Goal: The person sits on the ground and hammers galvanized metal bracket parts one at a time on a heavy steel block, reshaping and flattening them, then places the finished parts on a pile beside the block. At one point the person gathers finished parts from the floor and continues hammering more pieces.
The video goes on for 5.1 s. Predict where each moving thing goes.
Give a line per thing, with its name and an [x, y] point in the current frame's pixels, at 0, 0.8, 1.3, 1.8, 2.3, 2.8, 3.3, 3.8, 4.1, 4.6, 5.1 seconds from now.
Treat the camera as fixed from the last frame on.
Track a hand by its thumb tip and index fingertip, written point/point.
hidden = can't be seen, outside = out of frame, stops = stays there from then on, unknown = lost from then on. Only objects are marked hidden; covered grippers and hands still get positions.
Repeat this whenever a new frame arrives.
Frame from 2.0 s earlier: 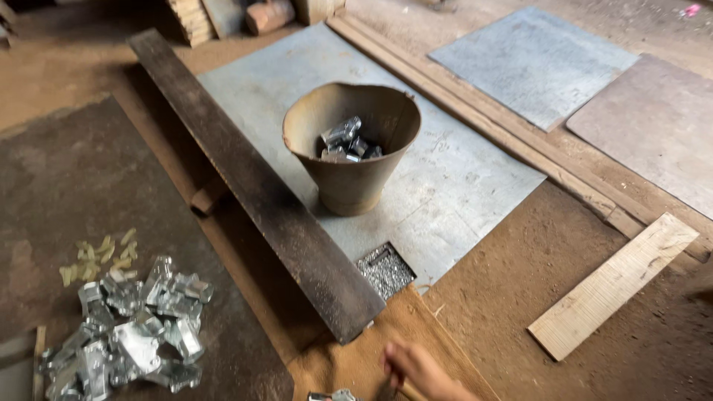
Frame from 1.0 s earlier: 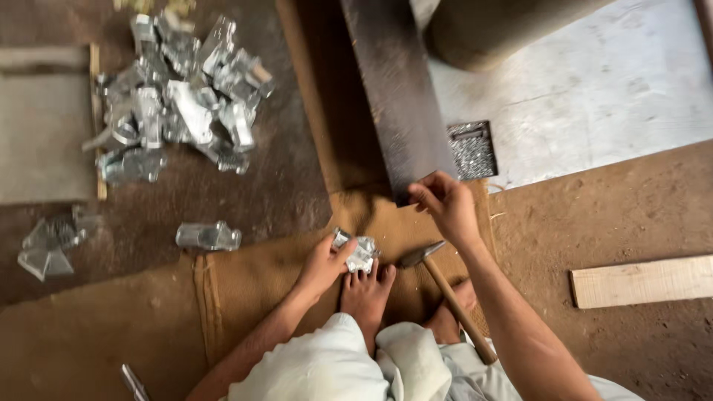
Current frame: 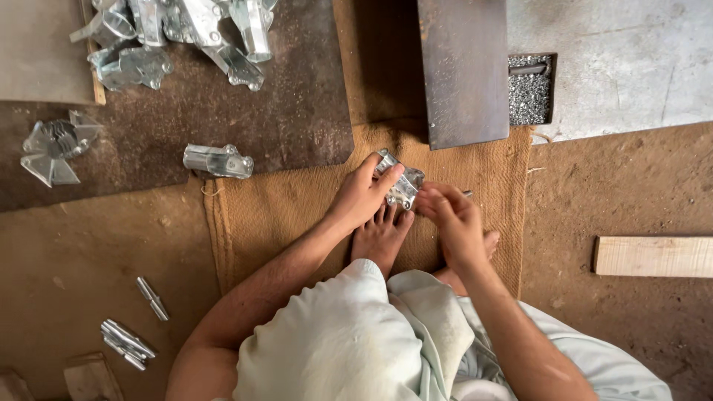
wooden-handled hammer: [466, 195] [466, 195] [468, 220] [469, 240] [482, 198] [480, 189] [469, 176] [503, 173] [503, 166] [471, 223] [491, 211]
galvanized metal bracket with lever tab: [398, 182] [375, 187] [398, 203] [406, 126] [409, 123] [408, 125] [407, 125] [416, 123] [415, 121] [418, 132] [406, 129]
left hand: [399, 170]/[390, 169] [399, 214]/[393, 195] [410, 213]/[405, 196] [418, 145]/[417, 129] [415, 136]/[415, 125] [417, 141]/[417, 126] [414, 138]/[416, 128] [417, 136]/[420, 124] [415, 136]/[420, 123] [425, 144]/[424, 130] [418, 144]/[420, 129]
right hand: [435, 192]/[429, 185] [406, 198]/[405, 177] [424, 208]/[428, 189] [473, 264]/[486, 264] [487, 236]/[486, 249] [482, 223]/[487, 243] [475, 216]/[484, 231] [489, 208]/[488, 225] [494, 212]/[490, 229] [469, 256]/[473, 275] [470, 251]/[473, 259]

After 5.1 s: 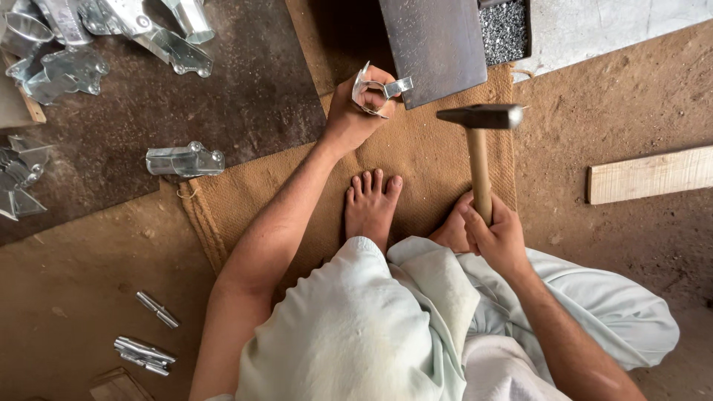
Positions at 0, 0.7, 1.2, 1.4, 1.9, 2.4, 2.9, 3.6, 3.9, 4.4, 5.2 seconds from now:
wooden-handled hammer: [479, 163] [484, 130] [452, 113] [494, 122] [452, 115] [446, 110] [516, 138] [464, 186] [519, 189] [519, 189] [458, 178]
galvanized metal bracket with lever tab: [378, 90] [385, 90] [382, 86] [388, 87] [390, 77] [388, 75] [392, 75] [342, 70] [374, 127] [416, 196] [380, 61]
left hand: [393, 105]/[393, 88] [390, 103]/[392, 84] [390, 102]/[391, 87] [394, 96]/[390, 68] [392, 93]/[392, 54] [397, 92]/[396, 50] [395, 95]/[396, 50] [372, 85]/[364, 87] [375, 149]/[395, 139] [401, 228]/[418, 226] [380, 106]/[374, 44]
right hand: [463, 207]/[468, 214] [473, 171]/[482, 174] [466, 162]/[479, 167] [487, 166]/[506, 169] [451, 154]/[465, 163] [458, 155]/[472, 162] [474, 150]/[482, 155] [463, 202]/[473, 215] [446, 179]/[442, 154] [441, 218]/[409, 176] [412, 182]/[414, 179]

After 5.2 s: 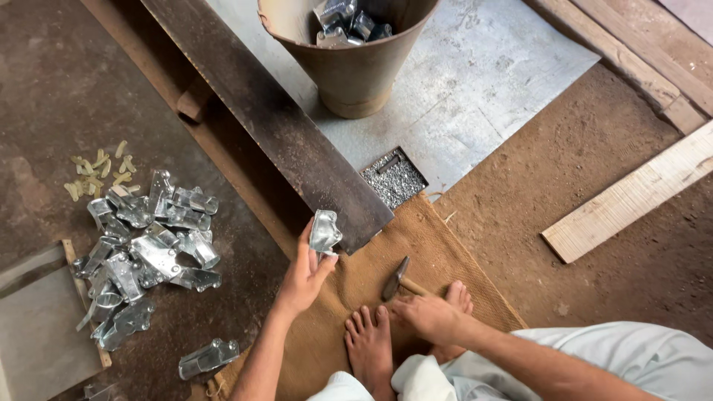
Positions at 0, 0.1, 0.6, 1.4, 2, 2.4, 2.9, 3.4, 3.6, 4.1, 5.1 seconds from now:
wooden-handled hammer: [417, 290] [406, 288] [417, 295] [417, 259] [394, 248] [392, 240] [402, 245] [426, 287] [421, 288] [421, 288] [402, 226]
galvanized metal bracket with lever tab: [324, 233] [326, 230] [311, 215] [342, 223] [342, 219] [342, 219] [351, 221] [344, 238] [334, 238] [336, 228] [345, 234]
left hand: [335, 261]/[317, 225] [331, 250]/[311, 216] [317, 234]/[298, 207] [346, 240]/[331, 212] [347, 240]/[332, 210] [348, 236]/[335, 207] [354, 241]/[341, 210] [346, 258]/[329, 228] [337, 257]/[321, 231] [335, 246]/[324, 221] [348, 249]/[334, 220]
right hand: [395, 307]/[398, 304] [388, 305]/[385, 299] [345, 237]/[357, 222] [439, 299]/[451, 308] [421, 271]/[434, 280] [418, 268]/[433, 276] [422, 270]/[433, 270] [434, 288]/[442, 287] [408, 266]/[405, 260] [369, 236]/[383, 218] [421, 254]/[435, 261]

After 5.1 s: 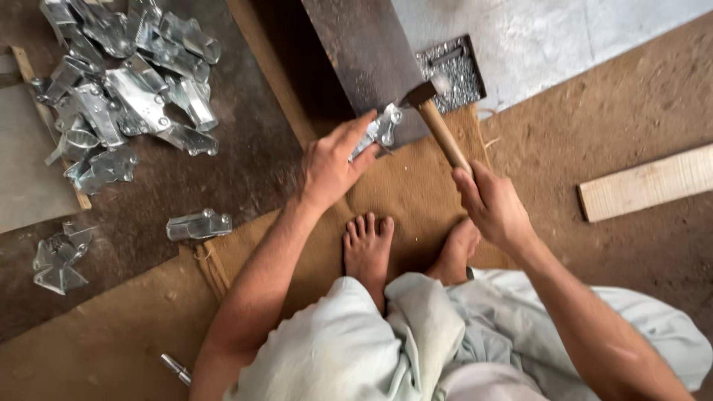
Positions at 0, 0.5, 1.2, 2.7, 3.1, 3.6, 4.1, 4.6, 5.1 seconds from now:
wooden-handled hammer: [444, 138] [475, 154] [465, 196] [452, 223] [452, 223] [452, 223] [452, 223] [452, 220] [442, 177]
galvanized metal bracket with lever tab: [379, 130] [378, 136] [380, 135] [378, 173] [336, 171] [357, 125] [340, 112] [359, 111] [364, 108]
left hand: [376, 150]/[371, 110] [379, 151]/[372, 113] [376, 155]/[373, 118] [365, 194]/[362, 161] [312, 165]/[314, 149] [341, 89]/[349, 104] [326, 89]/[335, 94] [351, 84]/[353, 90] [364, 90]/[358, 91]
right hand: [458, 177]/[468, 187] [466, 191]/[483, 190] [465, 224]/[474, 234] [445, 132]/[439, 133] [441, 78]/[439, 76] [464, 118]/[465, 117] [380, 133]/[388, 124] [460, 233]/[478, 231] [451, 206]/[459, 217]

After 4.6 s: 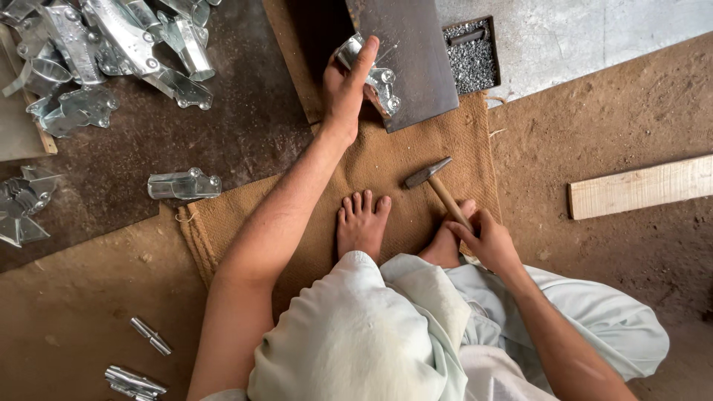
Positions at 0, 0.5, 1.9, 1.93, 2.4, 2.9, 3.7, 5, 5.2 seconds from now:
wooden-handled hammer: [450, 205] [457, 158] [443, 156] [444, 162] [427, 199] [443, 204] [443, 194] [539, 192] [443, 144]
galvanized metal bracket with lever tab: [373, 80] [379, 78] [382, 83] [381, 83] [355, 120] [334, 119] [380, 92] [385, 103] [385, 96]
left hand: [370, 49]/[368, 57] [383, 57]/[373, 59] [387, 62]/[376, 63] [387, 62]/[376, 61] [351, 88]/[351, 93] [324, 89]/[328, 93] [382, 58]/[373, 75] [386, 74]/[377, 87] [393, 63]/[376, 72]
right hand: [453, 220]/[470, 219] [457, 190]/[461, 202] [437, 188]/[447, 187] [438, 189]/[447, 184] [433, 200]/[439, 205] [417, 138]/[419, 140] [451, 201]/[462, 187] [467, 176]/[469, 186] [443, 177]/[451, 177]

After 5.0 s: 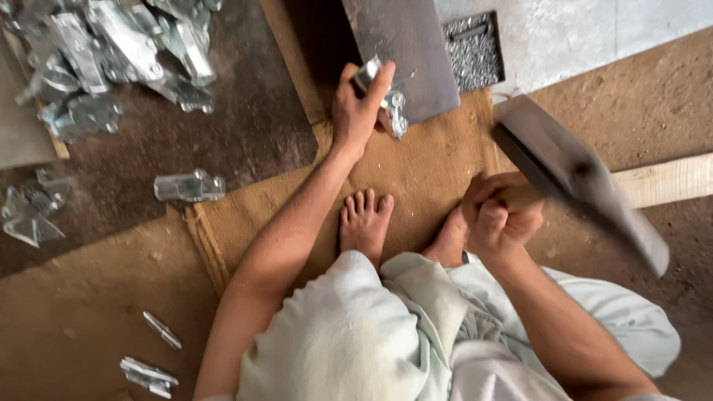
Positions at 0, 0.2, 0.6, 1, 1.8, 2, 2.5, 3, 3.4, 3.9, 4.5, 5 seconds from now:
wooden-handled hammer: [540, 192] [445, 142] [455, 220] [449, 215] [447, 212] [447, 212] [446, 209] [446, 206] [450, 193] [449, 173] [625, 295] [442, 157]
galvanized metal bracket: [189, 186] [189, 186] [189, 186] [211, 169] [257, 131] [252, 146] [380, 178] [380, 149] [386, 139] stops
left hand: [385, 73]/[376, 85] [391, 62]/[375, 70] outside [222, 169]/[199, 140] [249, 141]/[236, 137] [239, 123]/[241, 105] [395, 206]/[375, 164] [392, 156]/[370, 139] [398, 141]/[375, 130] [398, 144]/[373, 121] [398, 146]/[374, 124] [400, 140]/[376, 125]
right hand: [467, 175]/[469, 185] [446, 175]/[453, 175] [469, 193]/[467, 200] [439, 196]/[435, 187] [391, 135]/[393, 123] [395, 137]/[400, 112] [396, 178]/[396, 170] [448, 212]/[465, 198] [468, 222]/[471, 232] [454, 204]/[464, 201] [491, 229]/[500, 241] [449, 189]/[463, 188]

